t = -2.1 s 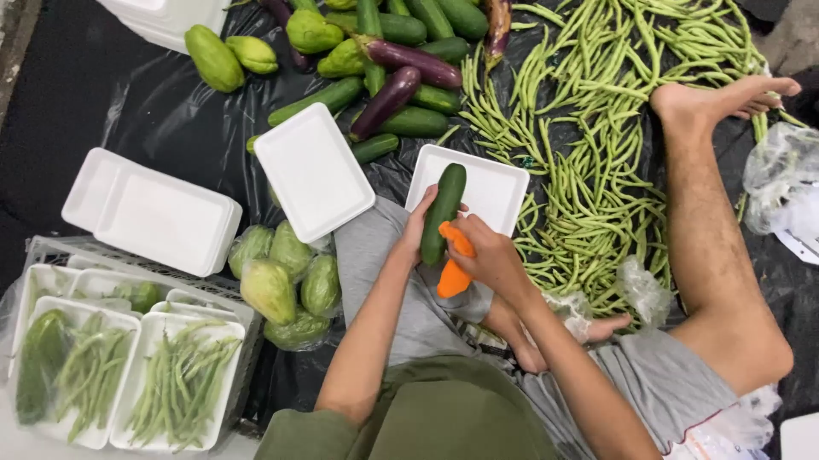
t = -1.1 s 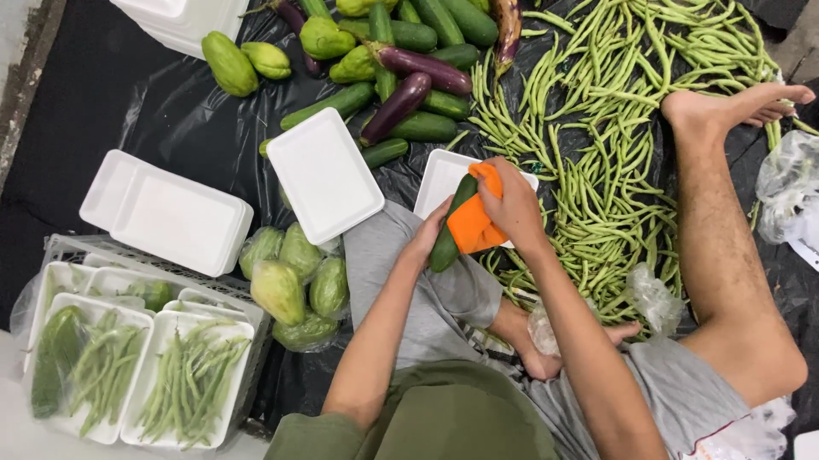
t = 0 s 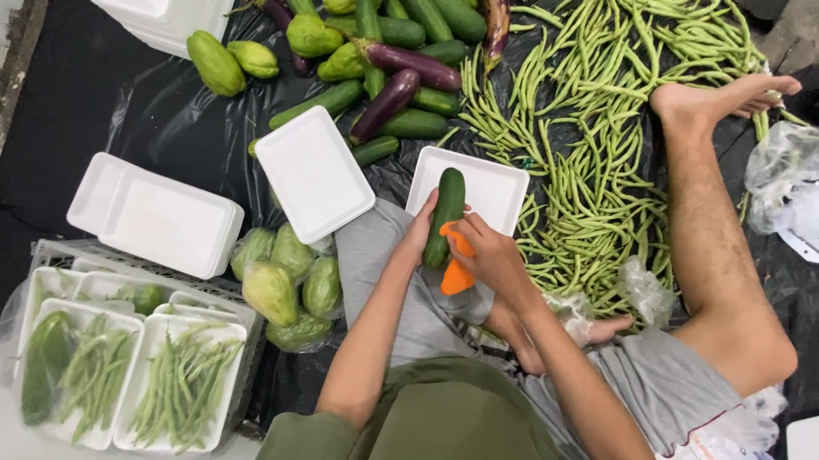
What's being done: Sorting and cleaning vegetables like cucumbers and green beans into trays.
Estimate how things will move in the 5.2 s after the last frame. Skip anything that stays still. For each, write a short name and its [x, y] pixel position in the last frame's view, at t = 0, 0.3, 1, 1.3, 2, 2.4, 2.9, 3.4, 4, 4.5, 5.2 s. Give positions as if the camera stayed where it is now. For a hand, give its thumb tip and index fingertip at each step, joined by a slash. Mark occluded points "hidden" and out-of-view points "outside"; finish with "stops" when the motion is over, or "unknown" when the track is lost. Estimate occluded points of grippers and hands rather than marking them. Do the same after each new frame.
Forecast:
dark green cucumber: [445, 217] [449, 216] [446, 222] [444, 224] [452, 223] [447, 242] [446, 254] [465, 264] [456, 249] [490, 243] [469, 227]
orange cloth: [457, 262] [467, 265] [467, 213] [463, 217] [493, 140] [452, 184] [470, 193] [451, 199] [435, 198] [444, 225] [446, 193]
left hand: [434, 196]/[449, 193] [439, 189]/[453, 191] [444, 195]/[459, 198] [436, 189]/[455, 193] [415, 186]/[451, 195] [423, 190]/[445, 190] [427, 196]/[459, 197] [426, 197]/[444, 189] [414, 196]/[414, 184] [442, 200]/[460, 203] [436, 195]/[455, 218]
right hand: [449, 239]/[453, 231] [454, 237]/[460, 230] [465, 177]/[469, 159] [465, 227]/[463, 182] [530, 126]/[521, 115] [456, 222]/[455, 213] [448, 226]/[477, 202] [473, 232]/[450, 244] [454, 207]/[454, 215] [480, 252]/[495, 228] [470, 225]/[475, 216]

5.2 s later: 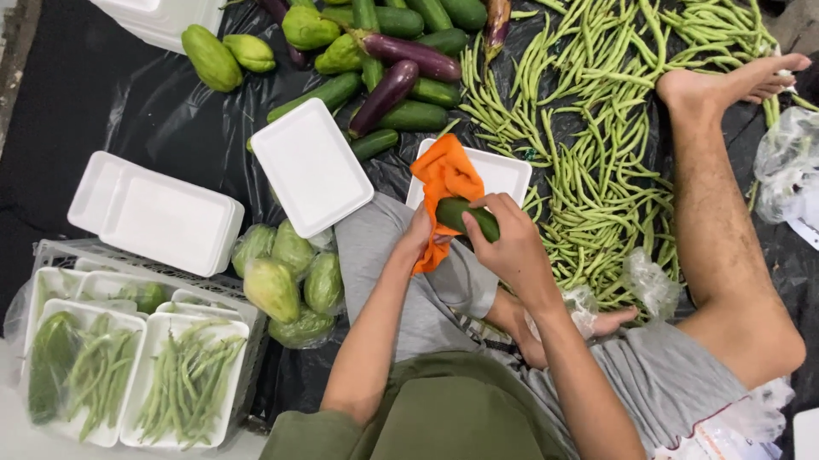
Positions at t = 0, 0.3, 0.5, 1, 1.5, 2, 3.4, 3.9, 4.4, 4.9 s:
dark green cucumber: [466, 218] [481, 211] [496, 215] [464, 212] [487, 198] [497, 205] [485, 236] [454, 242] [476, 227] [479, 234]
orange cloth: [443, 185] [443, 196] [454, 202] [449, 255] [458, 236] [446, 216] [442, 208] [430, 198] [448, 201] [449, 211]
left hand: [432, 187]/[452, 210] [437, 197]/[452, 199] [463, 219]/[459, 198] [443, 199]/[460, 203] [469, 219]/[474, 209] [454, 206]/[456, 198] [467, 205]/[452, 193] [423, 182]/[436, 192] [451, 184]/[447, 191] [434, 191]/[443, 194]
right hand: [464, 216]/[470, 207] [487, 196]/[490, 193] [503, 182]/[512, 192] [462, 186]/[478, 166] [484, 176]/[513, 155] [493, 216]/[525, 189] [484, 251]/[482, 260] [439, 269]/[460, 224] [460, 242]/[474, 216] [467, 248]/[476, 225]

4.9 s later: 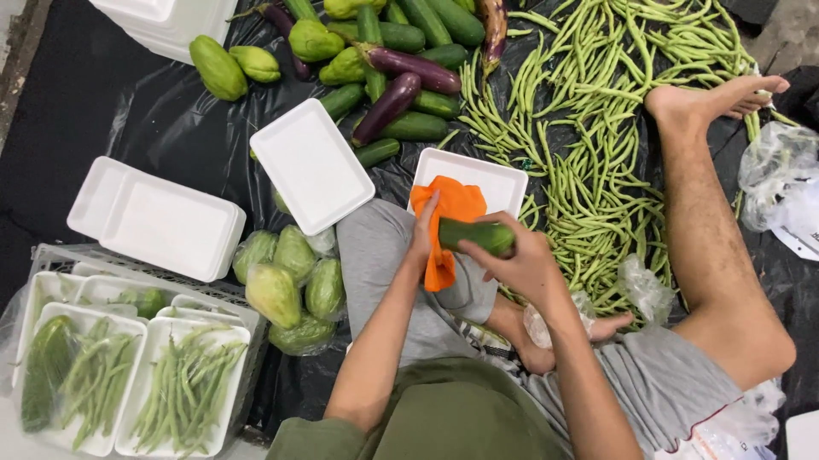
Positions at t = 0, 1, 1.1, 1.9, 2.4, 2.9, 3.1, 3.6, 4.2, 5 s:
dark green cucumber: [476, 236] [475, 204] [468, 211] [464, 242] [455, 227] [457, 207] [455, 203] [470, 194] [451, 228] [500, 247]
orange cloth: [445, 215] [438, 221] [438, 217] [433, 228] [438, 243] [435, 257] [435, 257] [441, 255] [430, 226] [442, 224]
left hand: [430, 195]/[439, 198] [421, 194]/[442, 192] [423, 193]/[444, 193] [467, 190]/[447, 193] [438, 195]/[452, 198] [437, 199]/[454, 208] [437, 196]/[452, 210] [439, 193]/[453, 212] [413, 179]/[441, 190] [415, 168]/[444, 188]
right hand: [466, 248]/[474, 225] [472, 234]/[493, 226] [459, 248]/[485, 235] [463, 274]/[472, 230] [433, 241]/[449, 217] [443, 197]/[462, 210] [446, 176]/[465, 199] [466, 161]/[474, 184] [448, 268]/[447, 226] [472, 282]/[486, 241]

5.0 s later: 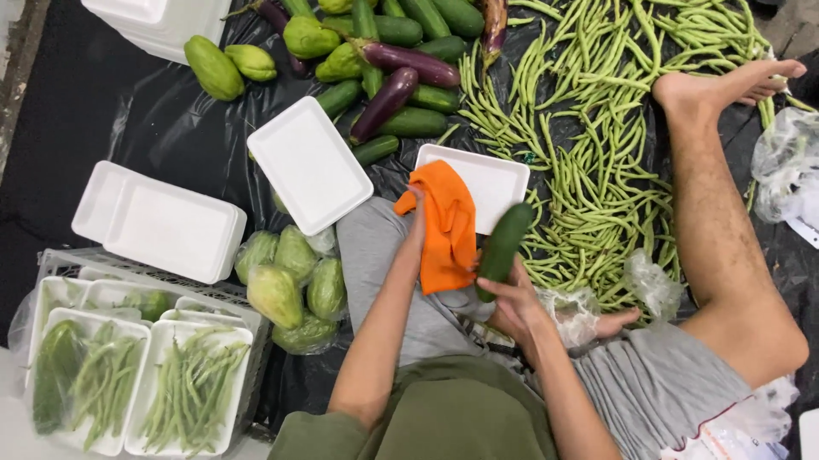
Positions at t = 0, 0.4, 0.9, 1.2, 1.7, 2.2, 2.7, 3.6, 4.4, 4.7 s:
dark green cucumber: [503, 249] [499, 239] [666, 227] [568, 208] [465, 247] [458, 234] [479, 229] [489, 203] [496, 217] [478, 243]
orange cloth: [445, 226] [454, 220] [538, 204] [547, 166] [468, 205] [472, 224] [450, 249] [457, 259] [462, 250] [449, 222]
left hand: [417, 170]/[447, 190] [440, 187]/[456, 199] [455, 204]/[456, 181] [459, 199]/[476, 195] [438, 193]/[458, 194] [443, 187]/[437, 193] [457, 191]/[459, 195] [467, 219]/[464, 205] [443, 197]/[460, 198] [402, 182]/[437, 181]
right hand: [476, 284]/[489, 243] [455, 260]/[475, 237] [630, 220]/[634, 202] [519, 238]/[526, 208] [448, 259]/[457, 244] [430, 255]/[458, 206] [452, 239]/[475, 216] [476, 189]/[494, 187] [508, 194]/[530, 202] [484, 245]/[510, 245]

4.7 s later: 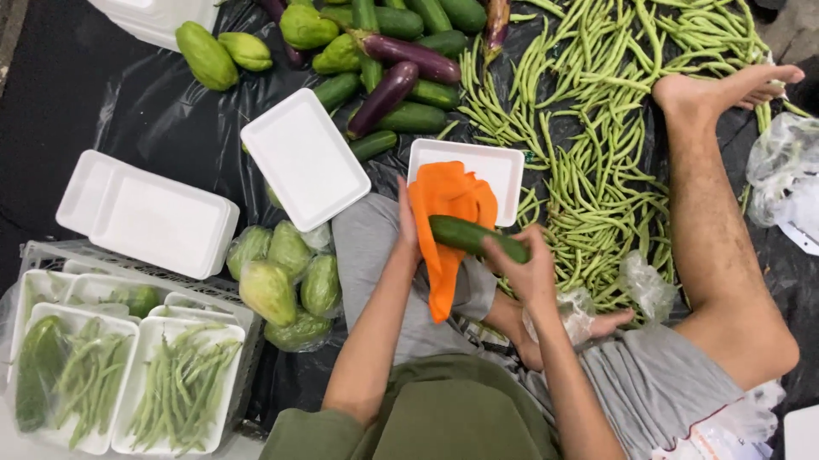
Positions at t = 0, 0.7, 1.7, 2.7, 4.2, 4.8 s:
dark green cucumber: [477, 239] [439, 236] [445, 256] [493, 216] [486, 205] [498, 196]
orange cloth: [448, 217] [453, 215] [454, 218] [454, 261] [467, 245] [463, 249]
left hand: [401, 177]/[436, 176] [407, 173]/[429, 175] [420, 180]/[428, 175] [455, 227]/[463, 227] [463, 250]/[468, 218] [462, 227]/[470, 212]
right hand: [484, 241]/[510, 242] [464, 276]/[460, 229] [439, 268]/[450, 294] [476, 212]/[504, 207] [545, 201]/[530, 188] [477, 217]/[492, 205]

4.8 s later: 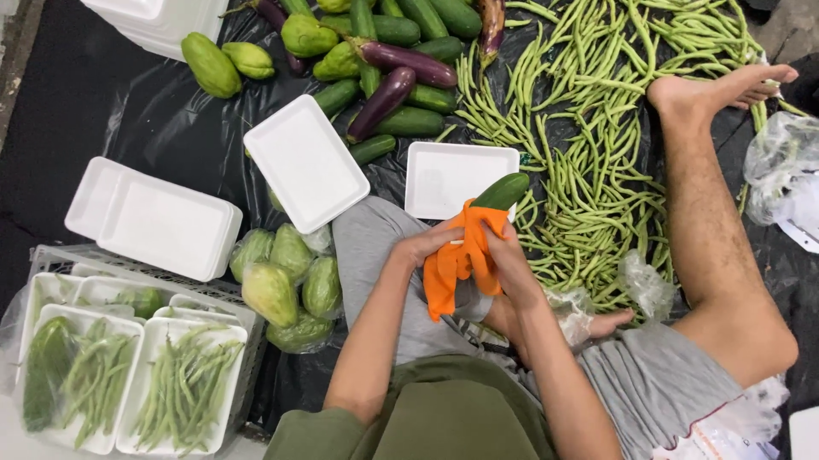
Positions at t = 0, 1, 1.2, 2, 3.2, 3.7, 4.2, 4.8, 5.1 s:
dark green cucumber: [495, 201] [476, 220] [481, 233] [452, 241] [430, 235] [466, 226] [506, 216] [479, 232] [466, 240]
orange cloth: [462, 253] [452, 255] [453, 230] [464, 205] [448, 211] [459, 207] [510, 206] [469, 214] [471, 207]
left hand: [460, 232]/[468, 217] [463, 244]/[469, 200] [443, 209]/[459, 202] [448, 206]/[455, 200] [433, 191]/[454, 199] [448, 191]/[450, 188] [474, 226]/[482, 209] [462, 248]/[472, 217] [452, 239]/[464, 215]
right hand: [475, 221]/[489, 209] [454, 227]/[470, 195] [467, 240]/[470, 202] [490, 235]/[483, 179] [468, 231]/[476, 221] [429, 233]/[479, 211] [479, 227]/[510, 204] [464, 252]/[470, 225] [481, 225]/[480, 258]

